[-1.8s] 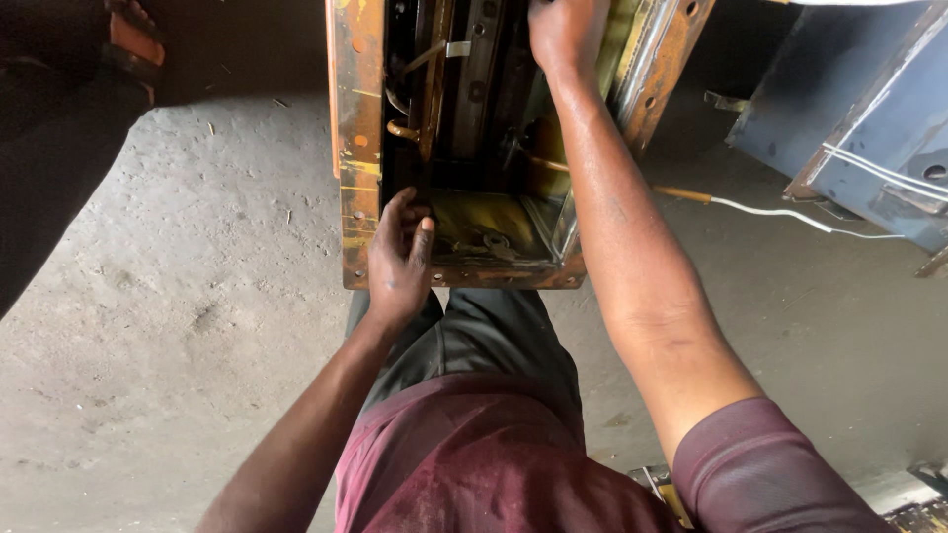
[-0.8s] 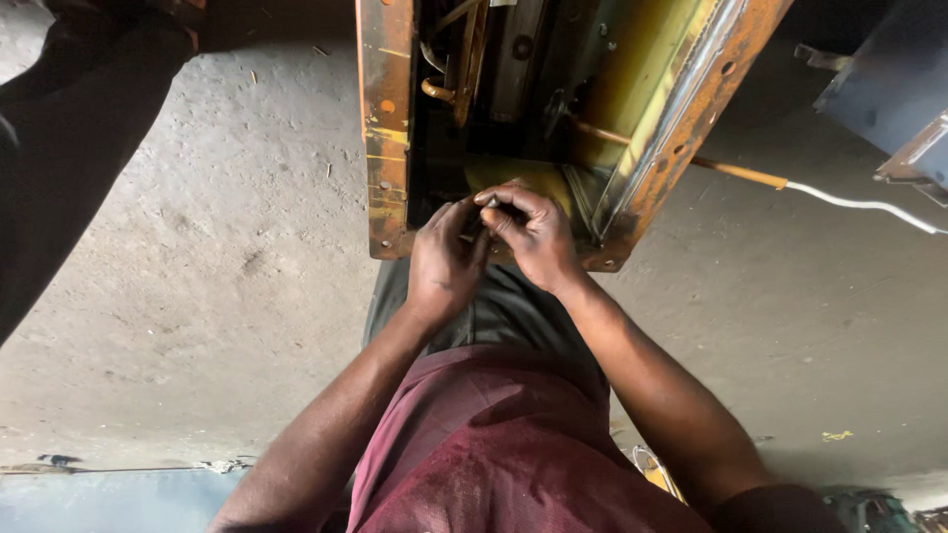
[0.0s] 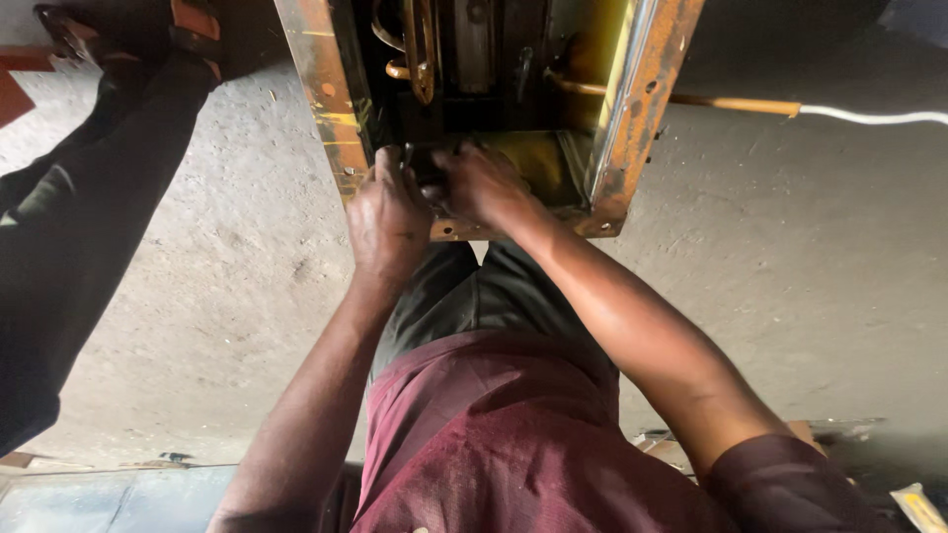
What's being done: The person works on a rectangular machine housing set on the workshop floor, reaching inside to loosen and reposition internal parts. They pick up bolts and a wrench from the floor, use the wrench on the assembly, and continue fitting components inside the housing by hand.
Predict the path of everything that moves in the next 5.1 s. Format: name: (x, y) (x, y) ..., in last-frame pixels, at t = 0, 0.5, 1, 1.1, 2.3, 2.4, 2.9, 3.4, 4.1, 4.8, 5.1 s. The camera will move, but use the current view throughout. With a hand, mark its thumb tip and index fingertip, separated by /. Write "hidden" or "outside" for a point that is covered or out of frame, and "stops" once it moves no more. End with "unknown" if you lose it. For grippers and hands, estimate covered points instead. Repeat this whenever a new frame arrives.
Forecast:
L-shaped metal bracket with hole: hidden hidden (539, 155) (560, 135) (551, 100) (550, 101) (550, 100) (548, 100) (545, 107) stops
small steel bolt: (407, 154) (394, 156) (419, 143) (406, 116) hidden hidden hidden hidden hidden hidden hidden
left hand: (407, 170)/(398, 160) (397, 175)/(390, 158) (413, 164)/(411, 151) (415, 146)/(411, 135) (418, 98)/(418, 88) (422, 97)/(423, 85) (391, 63)/(429, 68) (369, 64)/(427, 56) (360, 67)/(396, 50) (357, 72)/(400, 58) (359, 68)/(401, 50)
right hand: (443, 189)/(443, 160) (416, 187)/(419, 155) (539, 206)/(552, 192) (546, 189)/(564, 173) (529, 159)/(554, 143) stops

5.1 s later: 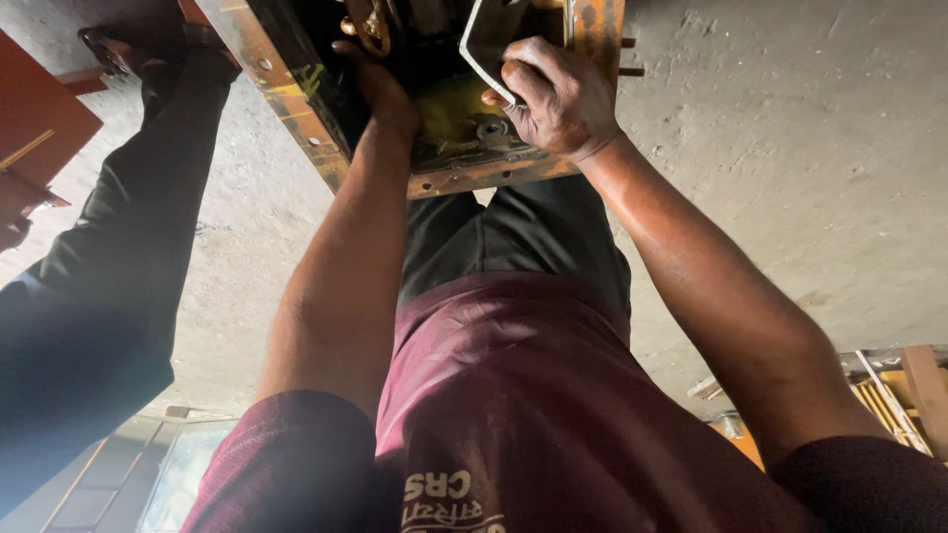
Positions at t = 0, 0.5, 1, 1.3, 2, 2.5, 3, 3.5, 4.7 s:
L-shaped metal bracket with hole: (489, 38) (488, 45) (487, 47) (486, 45) (487, 68) (453, 79) (406, 98) stops
left hand: (324, 32)/(369, 1) (330, 29)/(374, 4) (331, 21)/(359, 12) (341, 20)/(368, 33) (360, 39)/(371, 49) (352, 28)/(385, 27) (343, 11)/(361, 16) (357, 26)/(382, 37) (378, 35)/(400, 49)
right hand: (479, 95)/(510, 78) (484, 94)/(510, 78) (486, 93)/(511, 80) (480, 96)/(509, 80) (487, 100)/(514, 86) (464, 129)/(473, 119) (422, 149)/(417, 141) (444, 141)/(423, 134) (410, 136)/(412, 131)

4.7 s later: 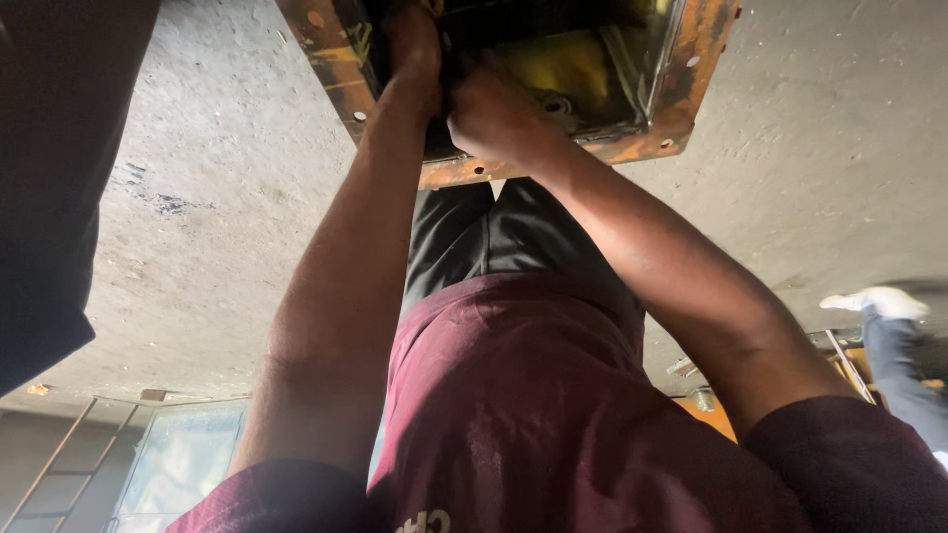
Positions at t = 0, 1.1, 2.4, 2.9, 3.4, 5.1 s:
L-shaped metal bracket with hole: (452, 71) (471, 86) hidden hidden hidden hidden
left hand: outside/(430, 11) (432, 6)/(436, 2) (441, 45)/(434, 46) (454, 28)/(446, 27) outside outside/(415, 3)
right hand: (454, 112)/(455, 106) (467, 99)/(475, 82) unknown

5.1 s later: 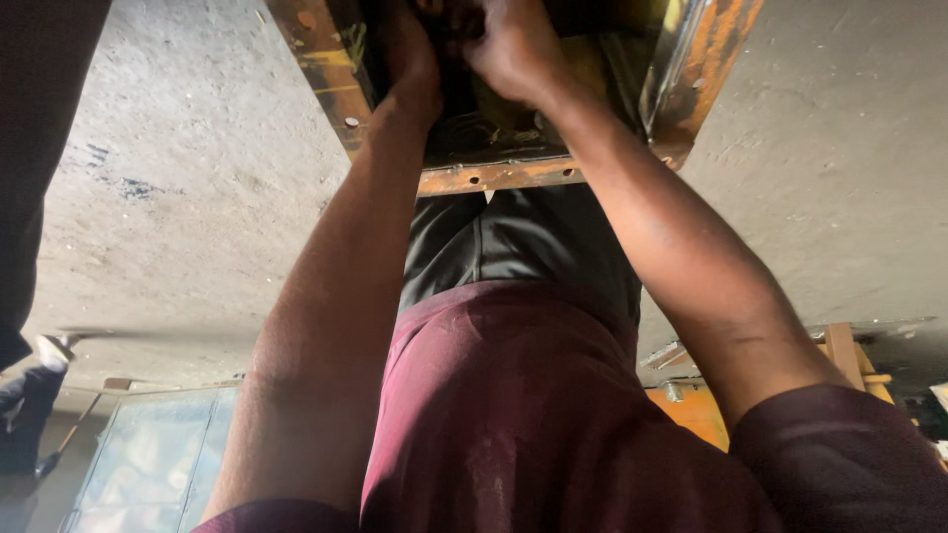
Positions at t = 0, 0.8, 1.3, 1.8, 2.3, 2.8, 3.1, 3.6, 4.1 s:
right hand: (458, 43)/(465, 19) (489, 34)/(487, 11) unknown

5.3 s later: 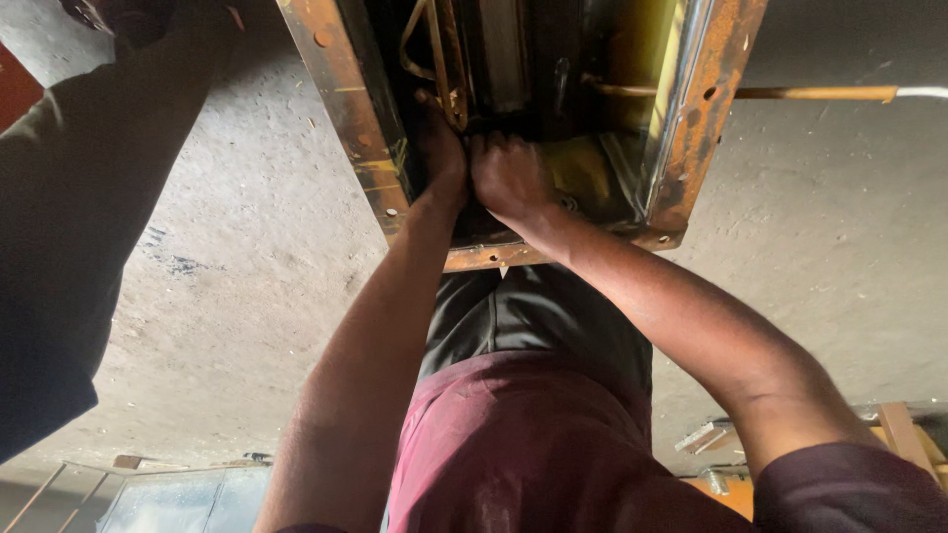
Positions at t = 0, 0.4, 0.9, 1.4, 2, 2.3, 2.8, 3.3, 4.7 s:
right hand: (483, 152)/(482, 147) (487, 168)/(472, 146) (484, 162)/(470, 143) (479, 154)/(476, 148) (481, 154)/(473, 144) (488, 158)/(485, 152) (488, 162)/(489, 162) (489, 162)/(479, 151) (482, 190)/(494, 164)

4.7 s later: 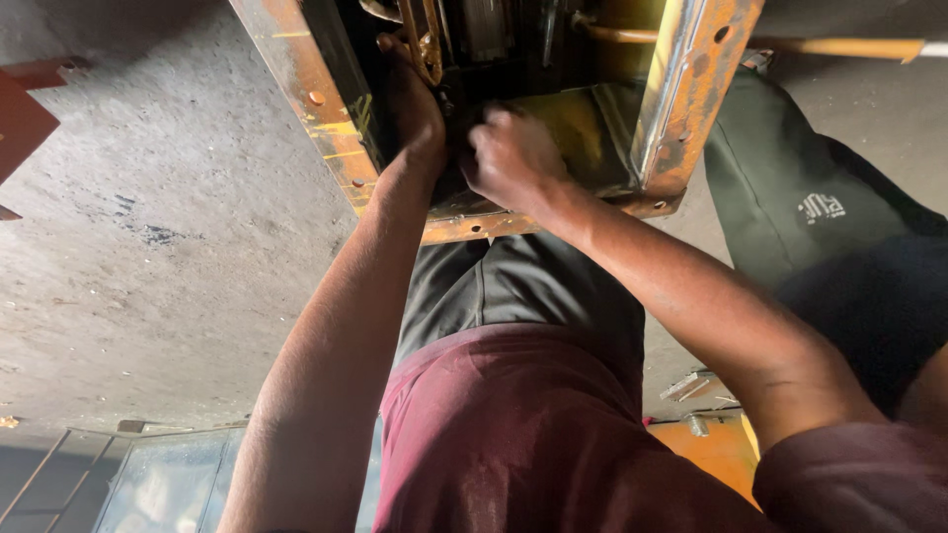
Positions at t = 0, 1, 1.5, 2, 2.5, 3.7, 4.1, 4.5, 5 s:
right hand: (462, 153)/(475, 123) (474, 151)/(473, 121) (473, 160)/(476, 120) (467, 152)/(479, 134) (473, 162)/(477, 129) (466, 156)/(466, 97) (473, 163)/(468, 102) (465, 164)/(466, 111) (474, 155)/(466, 101)

